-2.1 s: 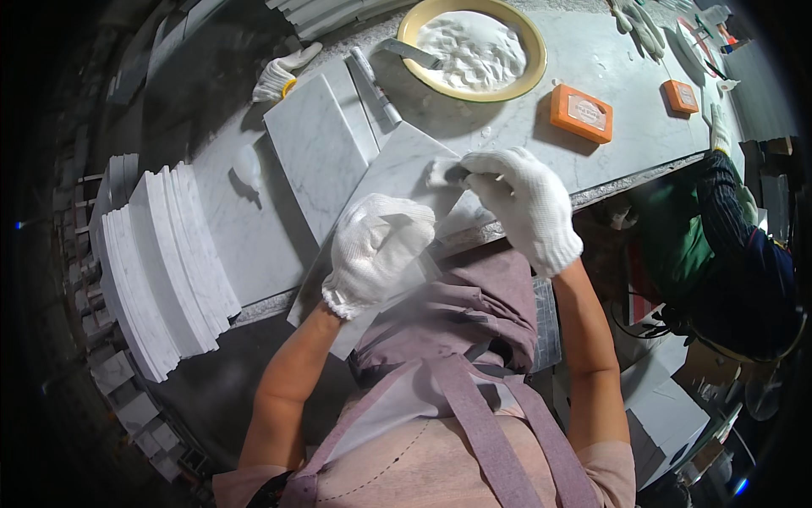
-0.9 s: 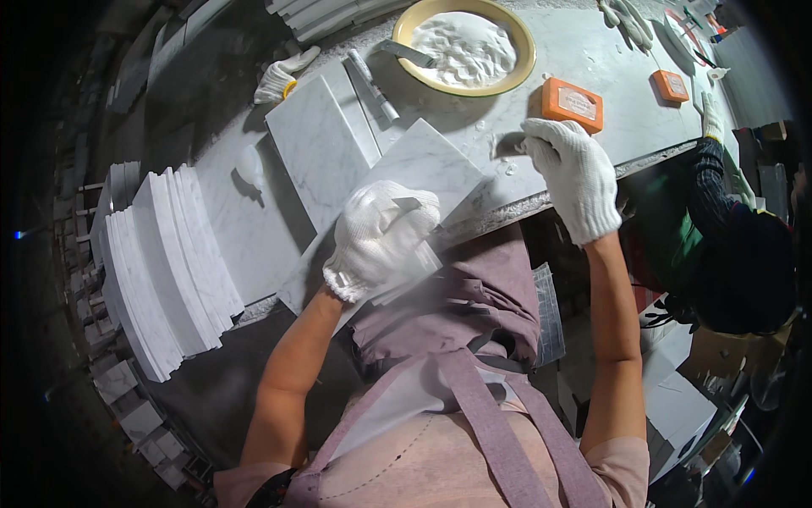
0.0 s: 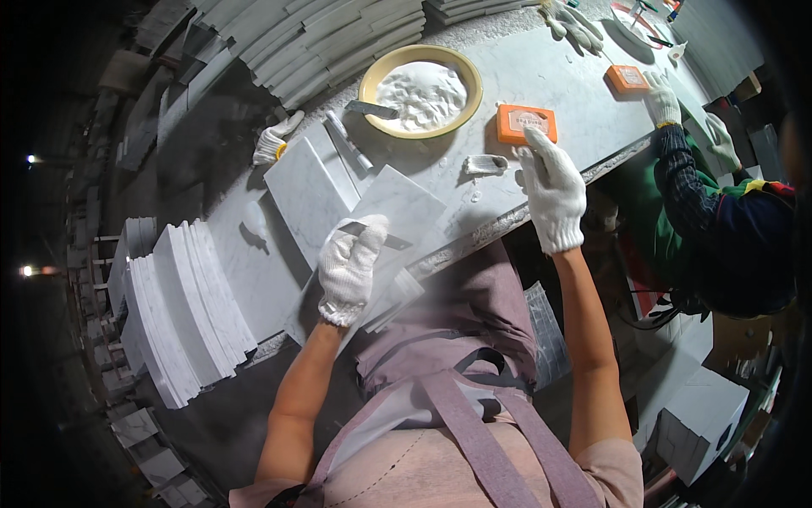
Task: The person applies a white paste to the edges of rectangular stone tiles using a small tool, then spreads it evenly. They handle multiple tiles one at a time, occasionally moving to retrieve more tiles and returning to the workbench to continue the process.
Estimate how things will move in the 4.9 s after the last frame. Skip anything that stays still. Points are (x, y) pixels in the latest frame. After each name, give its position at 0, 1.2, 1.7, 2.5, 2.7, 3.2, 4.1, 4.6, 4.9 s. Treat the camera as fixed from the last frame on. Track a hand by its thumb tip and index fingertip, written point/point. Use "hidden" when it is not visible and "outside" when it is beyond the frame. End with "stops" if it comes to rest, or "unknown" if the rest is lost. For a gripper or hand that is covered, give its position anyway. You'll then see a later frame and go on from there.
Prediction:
rectangular marble tile: (370, 251) (373, 256) (378, 273) (378, 275) (376, 275) (376, 259) stops
thin metal blade: (381, 236) (493, 221) (444, 188) (413, 231) (401, 226) (425, 160) (394, 163) stops
left hand: (379, 229)/(379, 223) (345, 279)/(315, 246) (361, 317)/(318, 280) (364, 283)/(351, 254) (360, 275)/(350, 248) (351, 225)/(337, 200) (371, 167)/(364, 147) unknown
right hand: (525, 154)/(530, 129) (480, 246)/(471, 239) (440, 215)/(435, 203) (418, 255)/(414, 240) (405, 251)/(401, 231) (424, 190)/(424, 194) (395, 191)/(402, 163) stops

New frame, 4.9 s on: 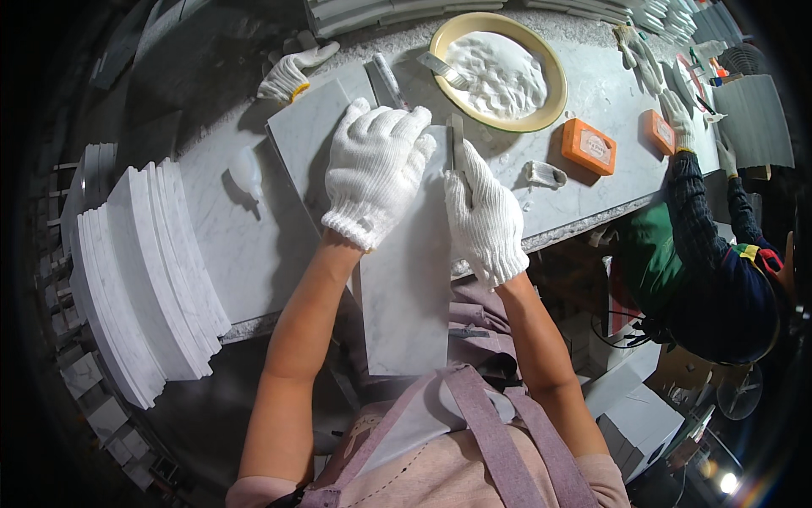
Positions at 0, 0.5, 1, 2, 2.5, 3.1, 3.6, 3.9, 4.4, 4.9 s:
rectangular marble tile: (406, 249) (407, 253) (402, 247) (421, 232) (409, 237) (395, 219) (419, 245) (420, 255) (403, 261) (403, 261)
thin metal blade: (458, 142) (460, 151) (576, 270) (533, 267) (519, 262) (468, 232) (490, 255) (516, 262) (547, 271) (541, 253)
left hand: (428, 140)/(424, 116) (429, 140)/(423, 118) (484, 380)/(500, 346) (535, 283)/(527, 264) (520, 256)/(516, 241) (467, 210)/(461, 205) (494, 240)/(488, 232) (506, 267)/(506, 267) (407, 260)/(408, 203) (309, 353)/(311, 332)
right hand: (450, 179)/(461, 146) (460, 174)/(445, 161) (562, 289)/(547, 274) (516, 305)/(507, 309) (514, 306)/(499, 288) (522, 275)/(515, 265) (538, 281)/(522, 285) (525, 313)/(508, 286) (536, 292)/(523, 280) (530, 274)/(514, 263)

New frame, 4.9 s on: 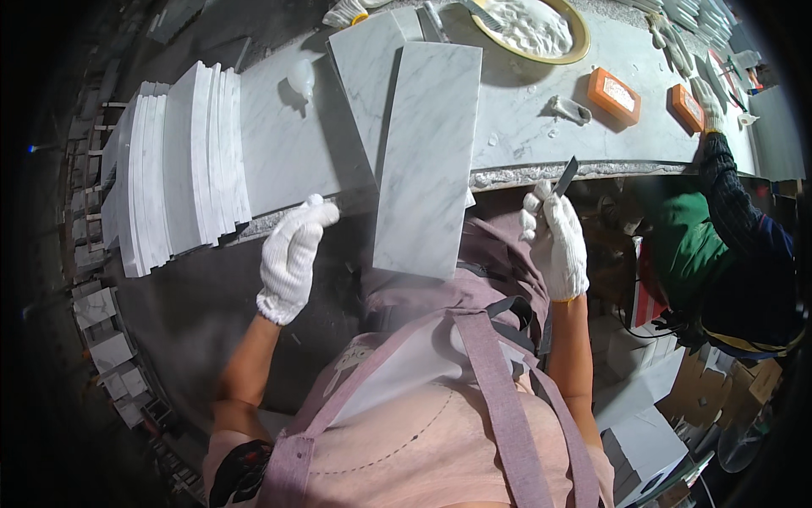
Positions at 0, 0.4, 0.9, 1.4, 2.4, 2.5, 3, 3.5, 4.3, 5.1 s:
rectangular marble tile: (429, 159) (429, 159) (429, 159) (429, 159) (426, 155) (427, 157) (446, 156) (420, 144) (414, 128) (414, 128)
thin metal blade: (565, 179) (540, 155) (546, 168) (549, 168) (499, 48) (489, 37) (604, 164) (595, 183) (584, 205) (578, 176)
left hand: (318, 225)/(326, 210) (361, 240)/(356, 210) (413, 325)/(414, 290) (369, 317)/(360, 302) (397, 258)/(383, 268) (402, 258)/(383, 269) (301, 116)/(309, 123) (433, 26)/(411, 33) (496, 333)/(532, 318) (440, 134)/(443, 96)
right hand: (554, 198)/(538, 188) (519, 186)/(504, 173) (531, 191)/(517, 182) (536, 189)/(524, 180) (487, 75)/(477, 76) (482, 59)/(472, 62) (589, 193)/(562, 187) (445, 269)/(435, 266) (573, 230)/(559, 225) (559, 197)/(552, 180)

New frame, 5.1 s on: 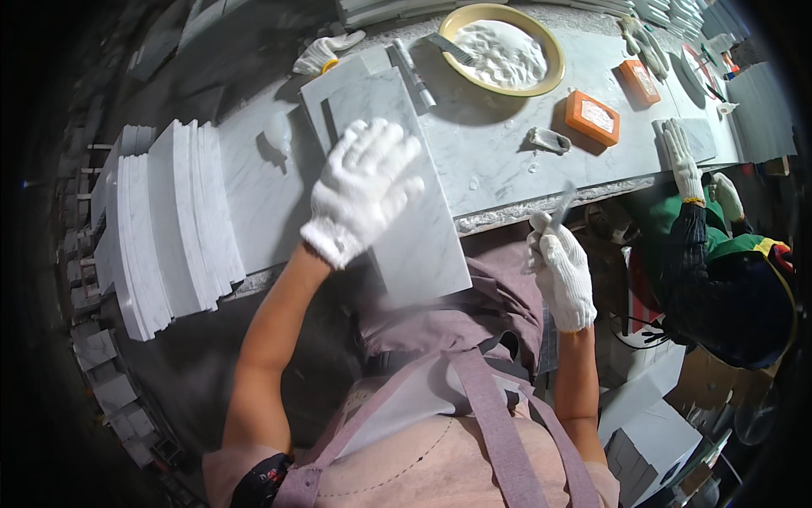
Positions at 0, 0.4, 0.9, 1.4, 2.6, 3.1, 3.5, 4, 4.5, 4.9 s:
thin metal blade: (561, 208) (525, 169) (498, 194) (482, 143) (587, 184) (566, 176) (567, 171) (544, 180) (547, 178) (559, 171)
thin metal blade: (449, 48) (449, 48) (449, 48) (449, 48) (549, 182) (534, 184) (531, 185) (544, 176) (543, 175) (535, 182)
left hand: (421, 186)/(420, 148) (472, 198)/(457, 159) (486, 159)/(486, 149) (503, 169)/(499, 168) (551, 198)/(543, 197) (542, 192)/(534, 192) stops
right hand: (543, 234)/(535, 213) (536, 195)/(529, 174) (566, 192)/(542, 204) (507, 183)/(495, 180) (609, 203)/(609, 200) (569, 201)/(575, 177) (562, 198)/(565, 175) (557, 204)/(556, 179) stops

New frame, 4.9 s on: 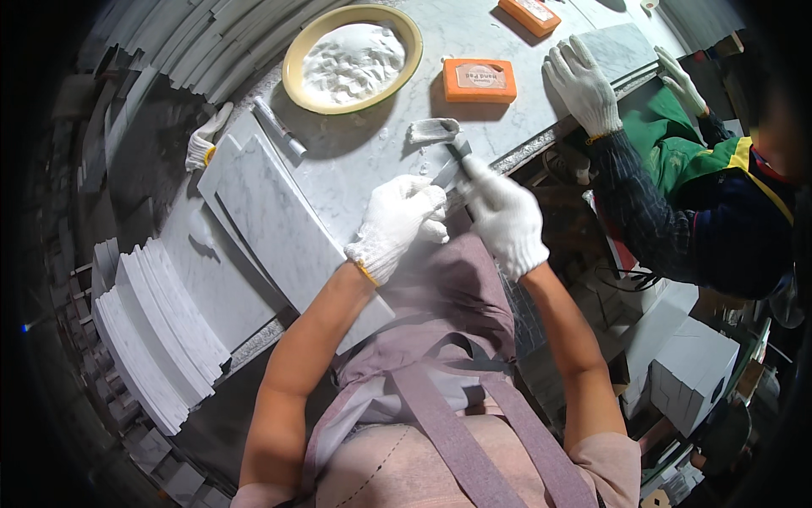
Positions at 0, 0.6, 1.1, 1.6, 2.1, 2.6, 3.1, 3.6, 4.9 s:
thin metal blade: (458, 157) (434, 179) (433, 179) (440, 175) (502, 148) (462, 202) (478, 169) (483, 165) (500, 191)
thin metal blade: (448, 173) (456, 163) (455, 162) (457, 161) (465, 173) (473, 185) (449, 174) hidden (293, 80)
left hand: (438, 190)/(436, 190) (439, 192)/(440, 193) (440, 192)/(440, 193) (440, 190)/(440, 193) (442, 200)/(443, 193) (436, 197)/(435, 197) (421, 197)/(422, 189) (428, 198)/(439, 179) (347, 245)/(327, 204)
right hand: (467, 193)/(462, 166) (464, 192)/(452, 169) (471, 198)/(459, 175) (469, 191)/(459, 163) (509, 177)/(510, 152) (476, 220)/(476, 188) (485, 192)/(481, 162) (493, 191)/(513, 157) (491, 212)/(485, 204)

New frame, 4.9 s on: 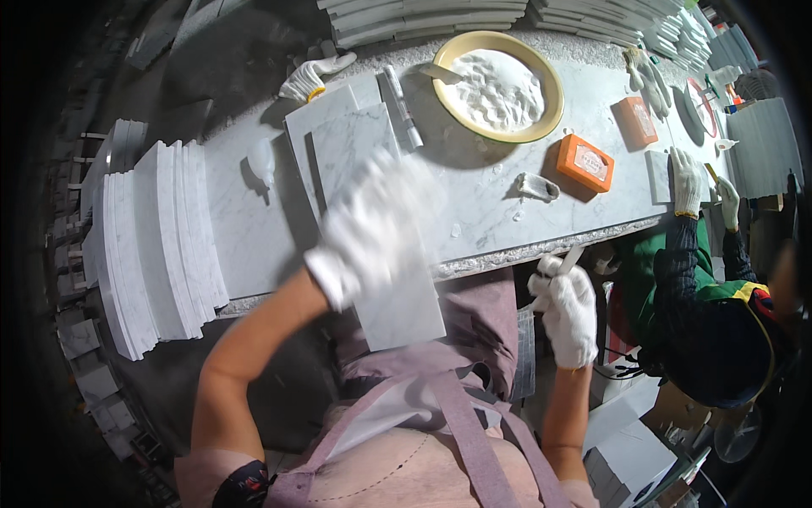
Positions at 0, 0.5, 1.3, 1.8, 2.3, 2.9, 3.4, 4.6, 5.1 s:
thin metal blade: (570, 262) (506, 125) (484, 111) (477, 203) (441, 217) (428, 213) (442, 210) (394, 180) (504, 255)
left hand: (427, 251)/(422, 204) (413, 267)/(410, 234) (406, 266)/(407, 240) (401, 264)/(402, 243) (404, 280)/(402, 258) (401, 280)/(402, 257) (402, 280)/(401, 258) (400, 279)/(401, 256) (242, 183)/(255, 148)
right hand: (558, 276)/(551, 266) (521, 150)/(521, 134) (507, 122)/(499, 118) (496, 220)/(494, 206) (456, 242)/(460, 222) (454, 242)/(450, 219) (456, 242)/(462, 216) (423, 192)/(422, 176) (517, 284)/(504, 259)

